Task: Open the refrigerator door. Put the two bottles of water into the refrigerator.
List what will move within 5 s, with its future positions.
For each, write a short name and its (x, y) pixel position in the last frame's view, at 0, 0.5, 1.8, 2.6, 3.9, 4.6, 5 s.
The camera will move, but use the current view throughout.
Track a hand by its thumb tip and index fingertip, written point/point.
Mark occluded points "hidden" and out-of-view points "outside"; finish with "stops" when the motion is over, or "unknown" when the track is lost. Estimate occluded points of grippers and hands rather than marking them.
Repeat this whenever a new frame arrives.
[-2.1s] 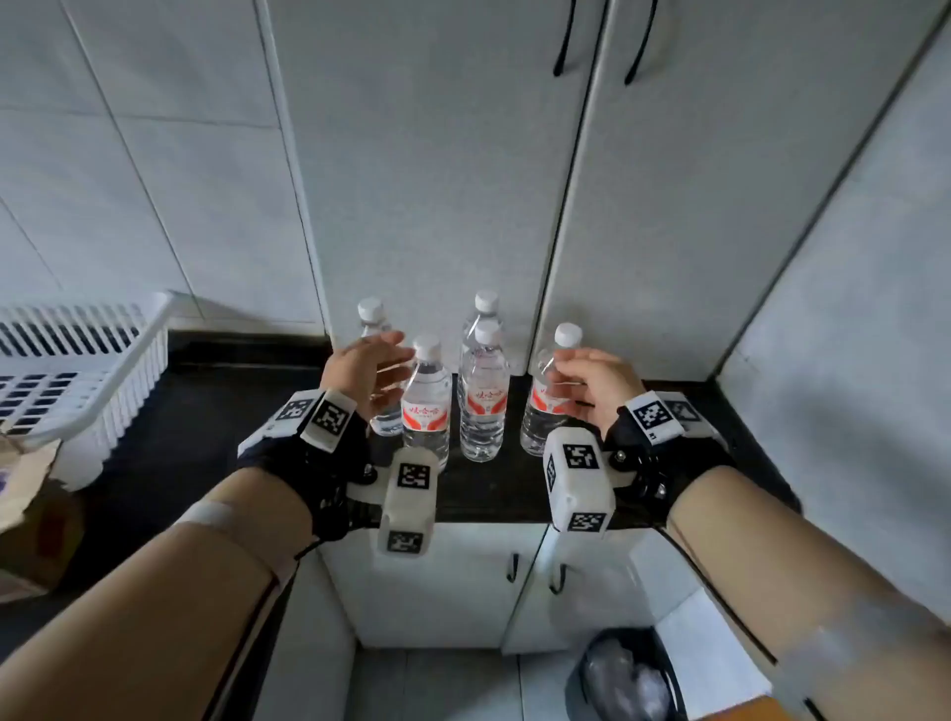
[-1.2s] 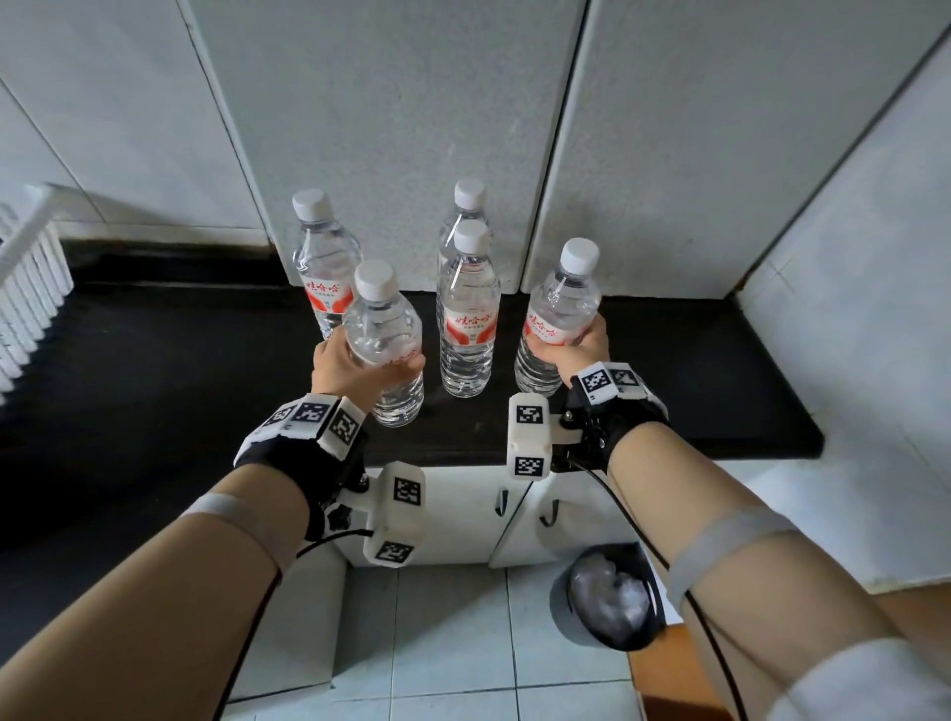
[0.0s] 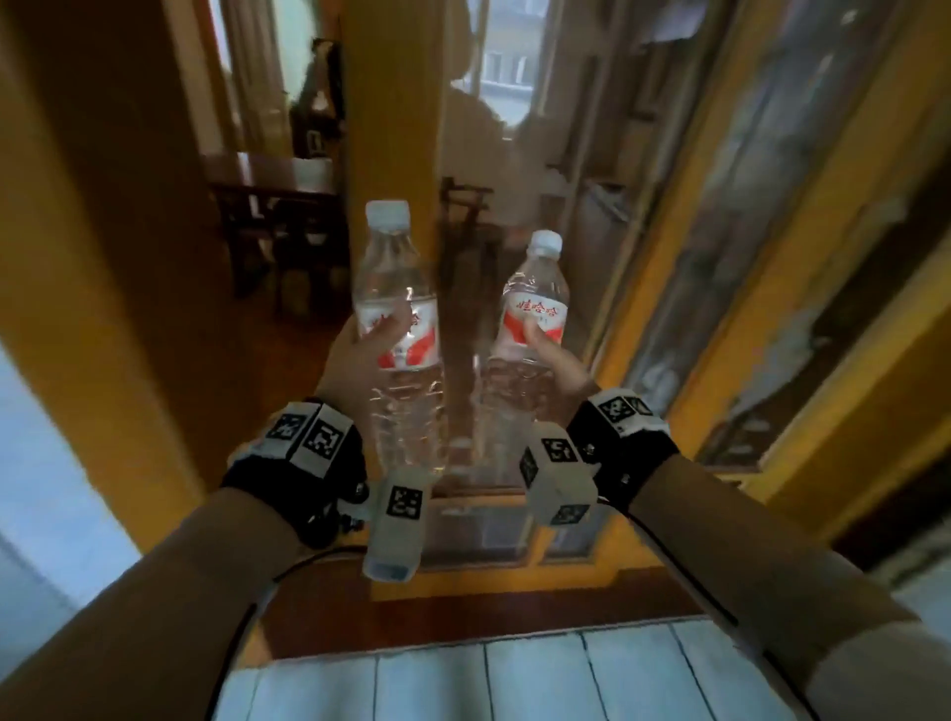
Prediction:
clear water bottle with red label: (401, 342) (891, 351) outside outside outside outside outside
clear water bottle with red label: (525, 345) outside outside outside outside outside outside
left hand: (412, 298)/(410, 308) outside/(906, 336) outside outside outside outside outside
right hand: (513, 313)/(504, 347) outside outside outside outside outside outside

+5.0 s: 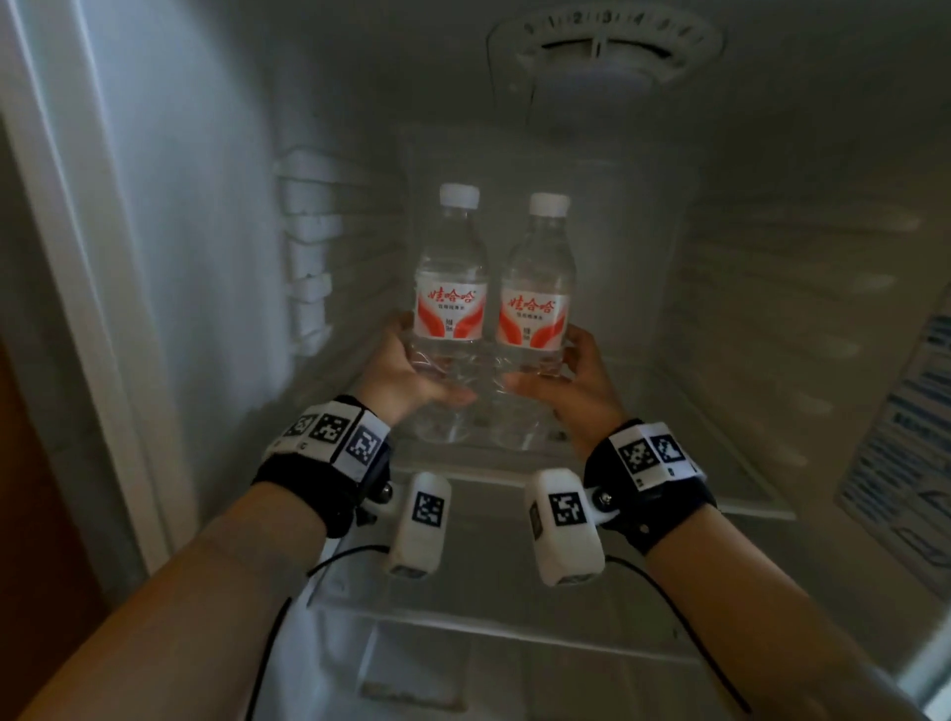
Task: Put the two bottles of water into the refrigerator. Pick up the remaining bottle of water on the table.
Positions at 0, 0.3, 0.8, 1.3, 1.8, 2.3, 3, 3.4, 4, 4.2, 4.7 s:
clear water bottle with red label: (449, 315) (404, 300) (391, 297) stops
clear water bottle with red label: (532, 323) (468, 307) (455, 301) stops
left hand: (489, 403)/(444, 329) (439, 368)/(405, 321) (412, 373)/(390, 326) outside unknown
right hand: (505, 382)/(545, 330) (445, 356)/(487, 314) (431, 350)/(474, 308) outside unknown

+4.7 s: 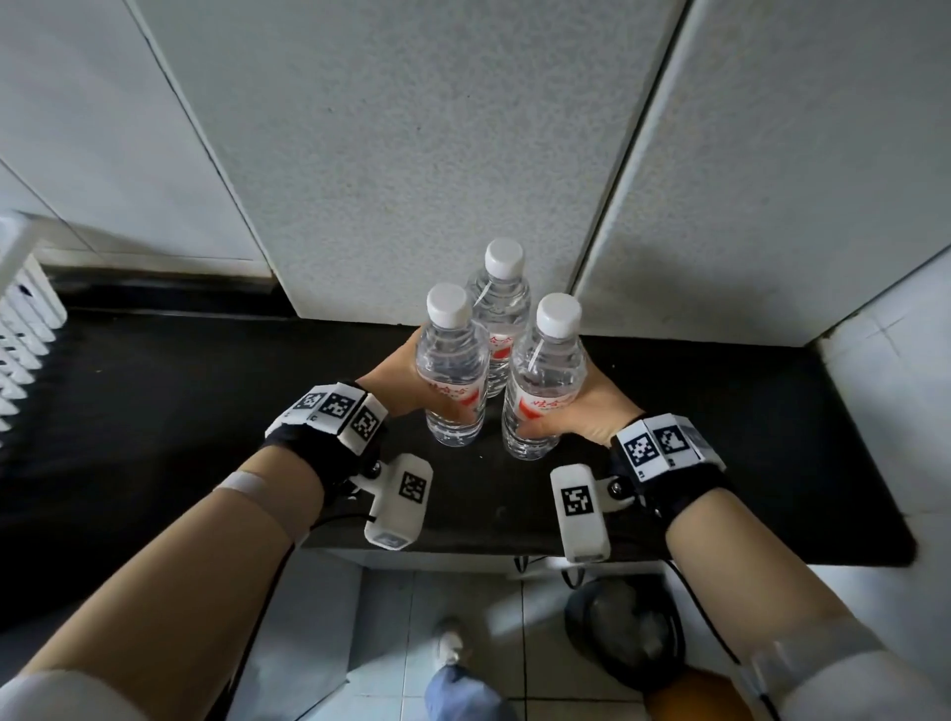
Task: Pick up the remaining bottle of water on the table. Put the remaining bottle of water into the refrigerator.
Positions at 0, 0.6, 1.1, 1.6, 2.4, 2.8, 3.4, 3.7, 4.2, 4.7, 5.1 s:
clear water bottle with red label: (452, 369) (462, 414) outside hidden hidden hidden hidden hidden hidden hidden hidden
clear water bottle with red label: (544, 379) (544, 418) outside hidden hidden hidden hidden hidden hidden hidden hidden
clear water bottle with red label: (499, 315) (512, 355) outside hidden hidden hidden hidden hidden hidden hidden hidden
left hand: (476, 421)/(479, 351) (479, 467)/(486, 390) outside unknown
right hand: (522, 433)/(524, 349) (501, 469)/(520, 403) outside unknown

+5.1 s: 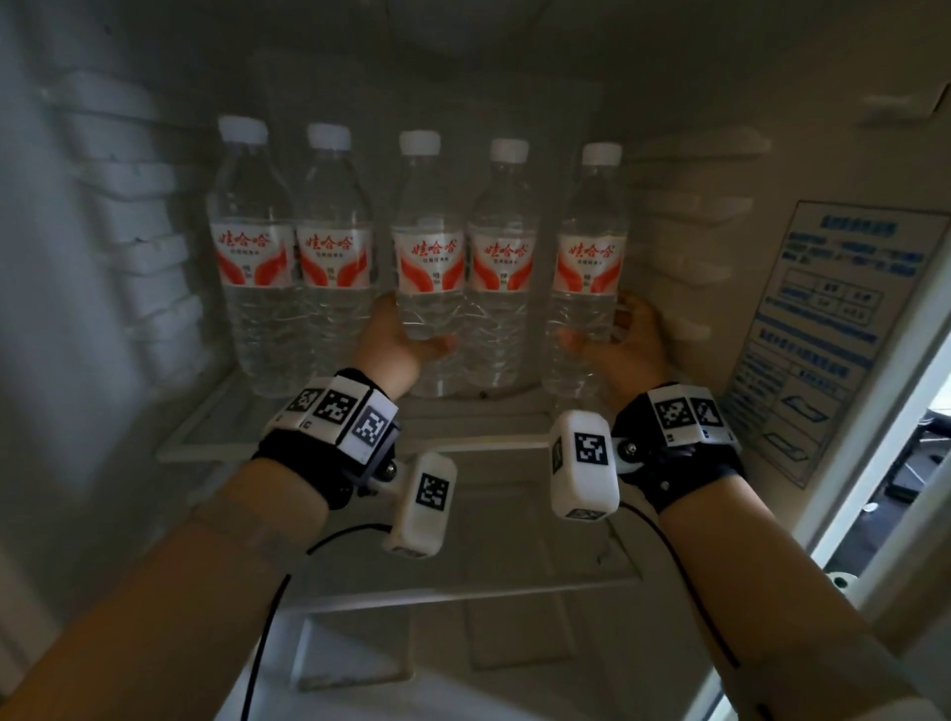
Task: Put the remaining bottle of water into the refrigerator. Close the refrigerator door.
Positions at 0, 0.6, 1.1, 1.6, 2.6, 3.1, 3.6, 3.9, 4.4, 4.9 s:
clear water bottle with red label: (587, 271) (563, 268) (564, 270) (564, 270) (564, 270) (564, 270) hidden hidden hidden hidden
white refrigerator door: outside outside outside outside outside hidden hidden hidden (443, 589) outside
left hand: (472, 337)/(429, 305) (438, 341)/(407, 365) (391, 361)/(403, 363) outside unknown
right hand: (559, 337)/(593, 301) (538, 331)/(575, 289) (526, 328)/(568, 301) (723, 690)/(741, 693) unknown

